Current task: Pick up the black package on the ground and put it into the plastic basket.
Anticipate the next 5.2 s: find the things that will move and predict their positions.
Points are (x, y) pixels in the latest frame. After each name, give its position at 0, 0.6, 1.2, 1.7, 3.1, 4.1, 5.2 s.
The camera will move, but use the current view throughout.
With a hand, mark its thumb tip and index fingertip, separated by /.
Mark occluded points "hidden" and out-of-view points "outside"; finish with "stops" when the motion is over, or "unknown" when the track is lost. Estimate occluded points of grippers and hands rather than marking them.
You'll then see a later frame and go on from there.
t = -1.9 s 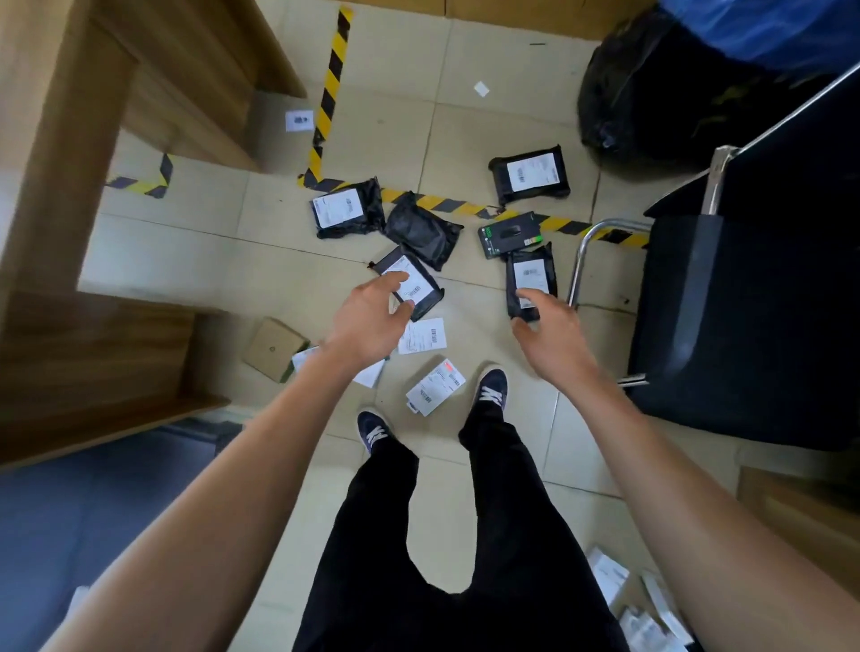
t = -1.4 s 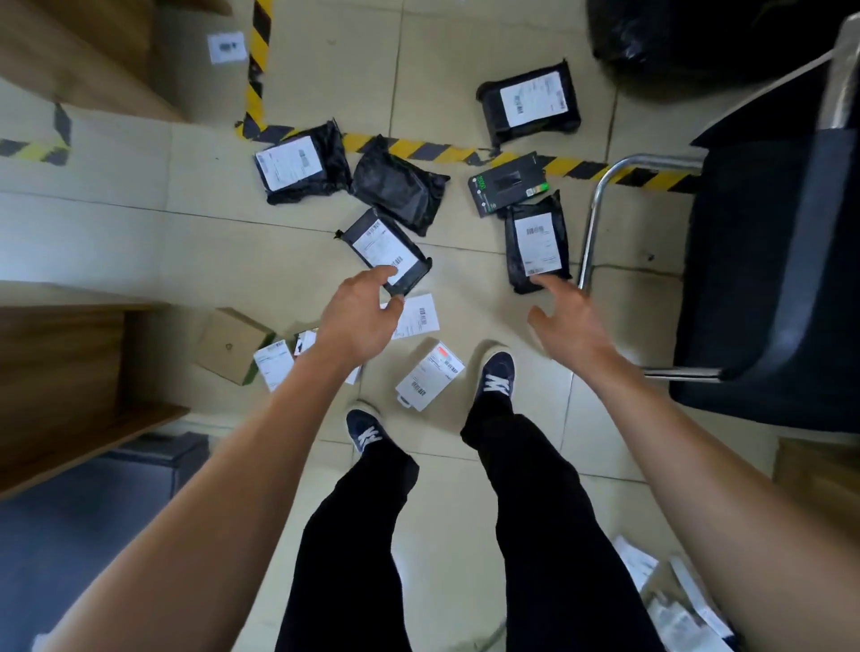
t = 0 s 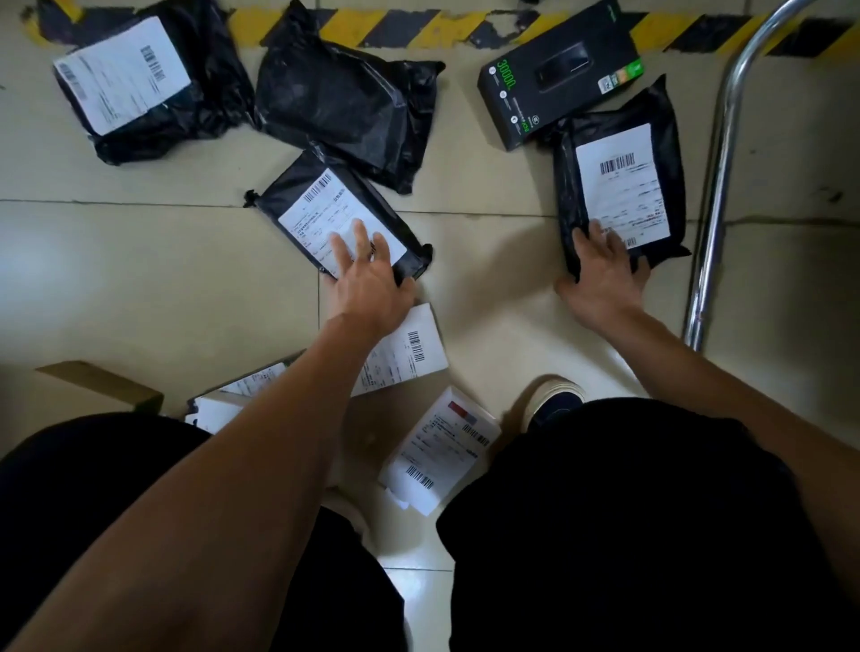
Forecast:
small black package with white label: (339, 223) (423, 242) (423, 236) (397, 203) hidden hidden hidden
black package with white label: (622, 182) (580, 223) (571, 224) (596, 178) hidden hidden hidden
left hand: (407, 277)/(374, 234) (459, 292)/(412, 229) (458, 291)/(415, 224) (446, 290)/(393, 216) unknown
right hand: (563, 280)/(580, 232) (532, 289)/(601, 229) (528, 291)/(575, 235) (574, 296)/(617, 213) unknown

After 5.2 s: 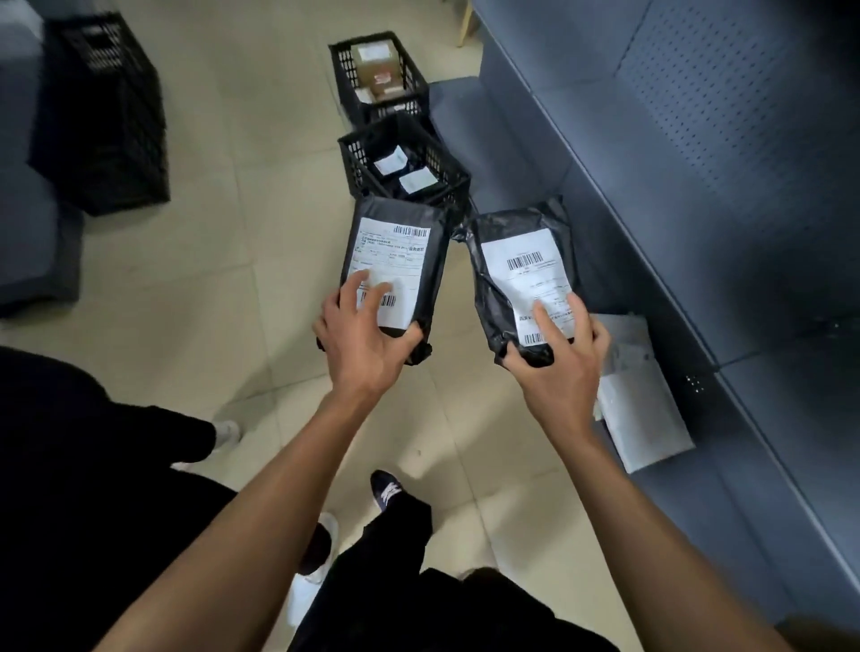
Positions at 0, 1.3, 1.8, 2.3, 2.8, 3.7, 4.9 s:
small black package with white label: (391, 274) (275, 58) (279, 8) outside (375, 1) (387, 128) (398, 153)
black package with white label: (525, 284) (372, 57) (368, 21) outside (421, 27) (414, 153) (415, 172)
left hand: (415, 327)/(390, 294) (298, 88)/(279, 81) (292, 37)/(279, 26) (332, 2)/outside (366, 17)/(368, 10) (382, 138)/(385, 131) (387, 168)/(398, 155)
right hand: (511, 346)/(532, 307) (372, 92)/(380, 66) (359, 45)/(374, 30) (386, 18)/(402, 7) (400, 36)/(420, 34) (398, 157)/(412, 161) (393, 183)/(408, 174)

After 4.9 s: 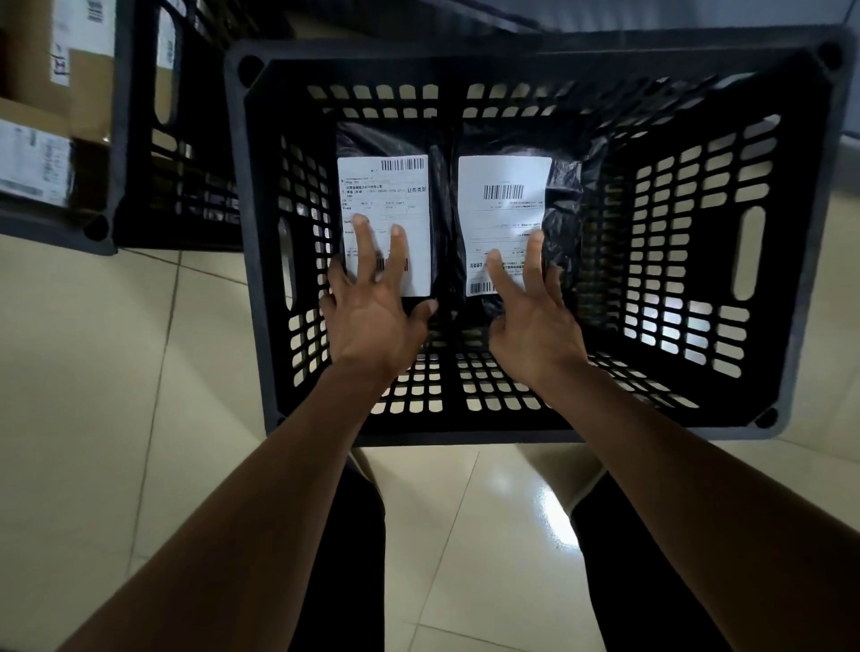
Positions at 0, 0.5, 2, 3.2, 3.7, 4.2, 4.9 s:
small black package with white label: (391, 222) (388, 203) hidden hidden hidden hidden hidden
left hand: (432, 300)/(394, 226) (422, 270)/(384, 198) unknown
right hand: (504, 322)/(495, 246) (527, 297)/(540, 230) unknown

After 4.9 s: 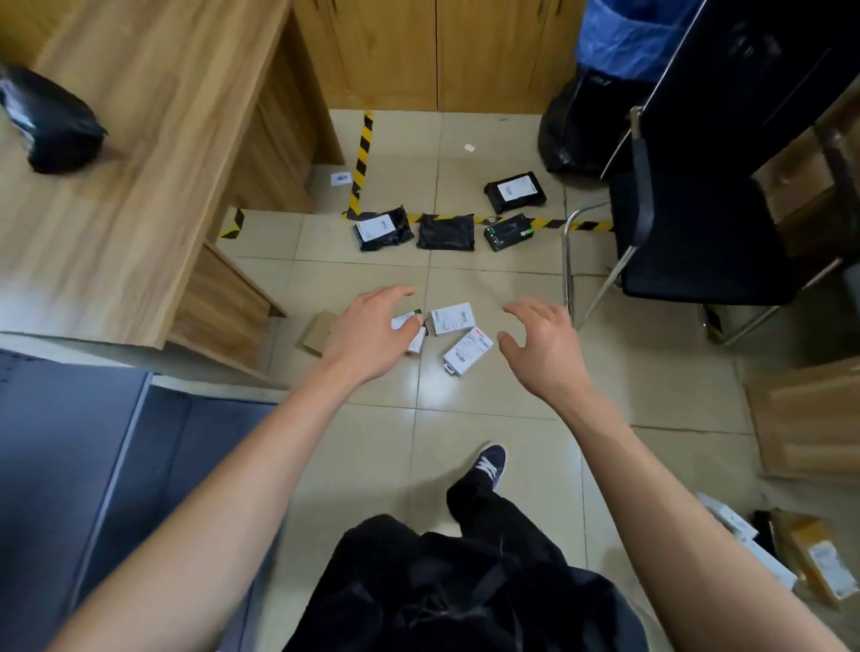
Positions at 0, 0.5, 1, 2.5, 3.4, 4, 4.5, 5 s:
flat glossy black package: (446, 233) (446, 233) (446, 233) (446, 233) (444, 231) (428, 206) (402, 188) (380, 199)
left hand: (416, 313)/(412, 286) (408, 209)/(401, 194) (407, 120)/(399, 115) (407, 164)/(405, 164) (409, 223)/(404, 224) (404, 212)/(401, 217) (374, 201)/(389, 211) (373, 211)/(375, 215)
right hand: (509, 338)/(511, 310) (480, 226)/(478, 209) (472, 134)/(470, 128) (436, 167)/(435, 170) (447, 228)/(447, 220) (440, 207)/(437, 206) (417, 190)/(414, 185) (408, 197)/(400, 189)

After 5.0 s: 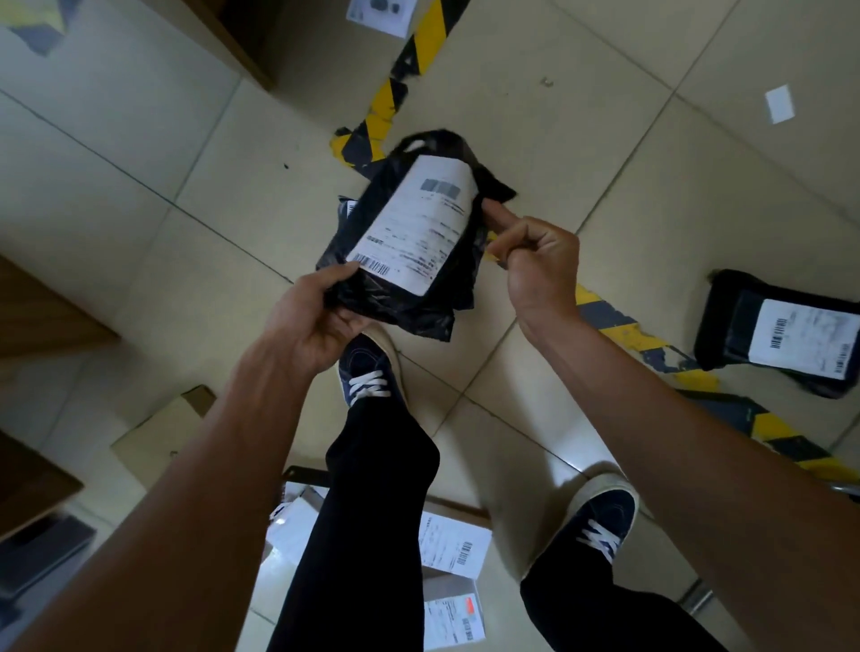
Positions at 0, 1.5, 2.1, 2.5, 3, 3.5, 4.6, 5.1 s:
flat glossy black package: (414, 231) (319, 241) outside hidden hidden hidden hidden hidden
bulky crumpled black package: hidden (433, 253) outside hidden hidden hidden hidden hidden
left hand: (363, 276)/(372, 272) (301, 303)/(296, 291) outside/(0, 43) unknown
right hand: (504, 268)/(488, 254) (473, 270)/(480, 266) outside unknown

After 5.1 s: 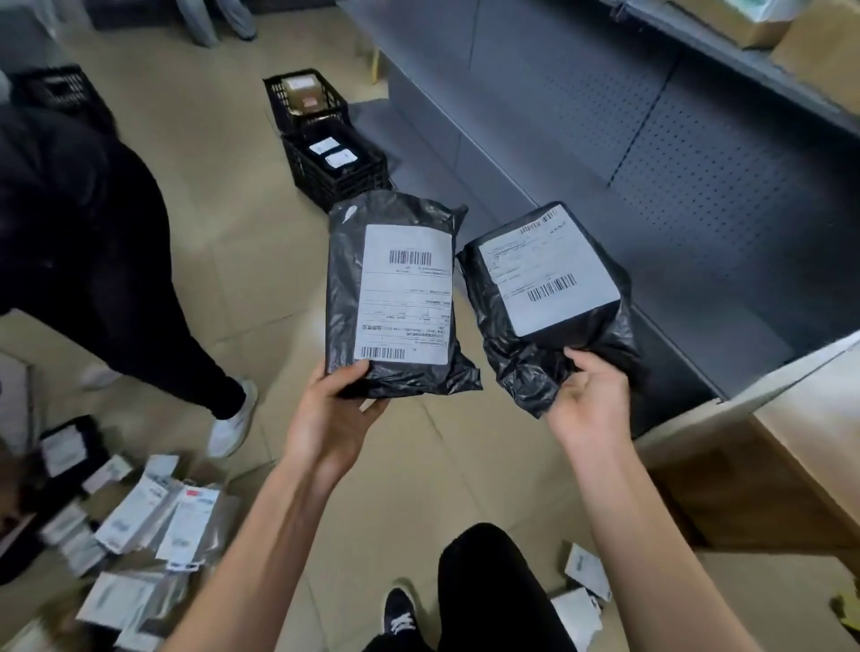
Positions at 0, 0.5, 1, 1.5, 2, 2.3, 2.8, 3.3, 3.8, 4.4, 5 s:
flat glossy black package: (398, 296) (369, 198) (287, 130) (252, 68) (235, 23) (219, 14) outside outside (296, 20) (314, 93) (323, 124)
bulky crumpled black package: (550, 304) (492, 193) (403, 120) (350, 63) (320, 21) (300, 13) outside (324, 15) (341, 53) (329, 131) (342, 141)
left hand: (372, 370)/(364, 341) (357, 248)/(350, 240) (279, 169)/(274, 160) (240, 91)/(243, 102) (228, 44)/(225, 47) (215, 35)/(215, 32) (211, 0)/(213, 3) (253, 2)/(257, 5) (278, 16)/(282, 31) (298, 90)/(300, 98) (309, 123)/(312, 127)
right hand: (559, 343)/(547, 328) (499, 224)/(493, 217) (408, 142)/(407, 143) (356, 82)/(352, 77) (326, 34)/(328, 38) (306, 24)/(309, 30) outside/(293, 2) (326, 25)/(326, 21) (335, 55)/(341, 63) (321, 126)/(333, 142) (333, 144)/(338, 147)

